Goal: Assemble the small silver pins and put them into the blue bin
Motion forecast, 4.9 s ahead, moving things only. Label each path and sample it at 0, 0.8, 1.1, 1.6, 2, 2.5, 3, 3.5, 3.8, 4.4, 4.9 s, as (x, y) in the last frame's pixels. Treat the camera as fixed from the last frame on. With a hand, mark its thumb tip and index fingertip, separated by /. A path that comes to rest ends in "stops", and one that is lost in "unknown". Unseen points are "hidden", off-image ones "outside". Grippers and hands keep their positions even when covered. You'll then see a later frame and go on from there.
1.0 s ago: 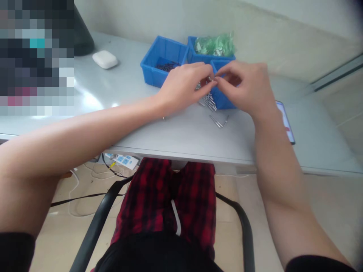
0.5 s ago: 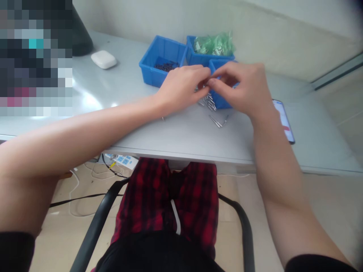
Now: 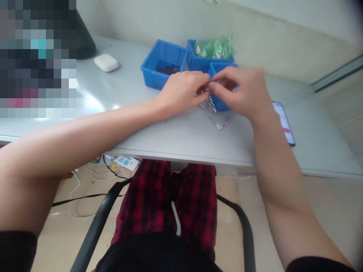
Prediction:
left hand: (203, 88)/(203, 94) (205, 90)/(203, 98) (205, 91)/(202, 99) (204, 94)/(199, 101) (203, 98)/(199, 102) (203, 99)/(198, 104) (203, 99)/(200, 104) (201, 100)/(199, 104) (201, 101)/(198, 105) (199, 103)/(197, 108) (204, 93)/(204, 98)

